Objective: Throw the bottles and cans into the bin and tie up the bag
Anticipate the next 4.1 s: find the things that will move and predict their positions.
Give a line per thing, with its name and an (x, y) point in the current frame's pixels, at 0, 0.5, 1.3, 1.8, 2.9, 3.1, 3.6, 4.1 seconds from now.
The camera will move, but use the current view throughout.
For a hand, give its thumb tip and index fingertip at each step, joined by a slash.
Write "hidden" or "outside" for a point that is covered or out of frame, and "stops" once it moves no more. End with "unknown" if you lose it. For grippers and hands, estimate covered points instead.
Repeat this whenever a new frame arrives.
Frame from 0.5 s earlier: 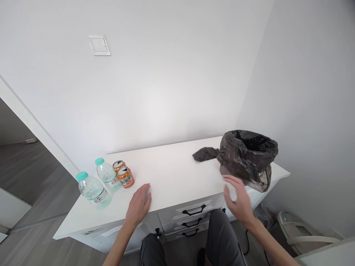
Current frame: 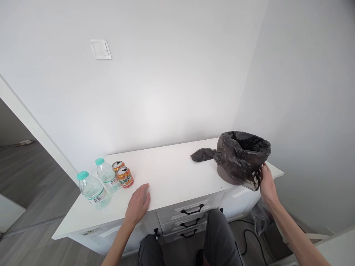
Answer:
small bin lined with a black bag: (242, 158) (222, 154) (219, 155) (219, 155) (219, 155) (219, 155) (218, 154) (184, 160)
right hand: (264, 168)/(261, 159) (241, 169)/(239, 161) (191, 184)/(188, 185) (188, 178)/(186, 179) (196, 181)/(192, 175) (218, 161)/(220, 150) (222, 155)/(232, 147) (192, 163)/(198, 152)

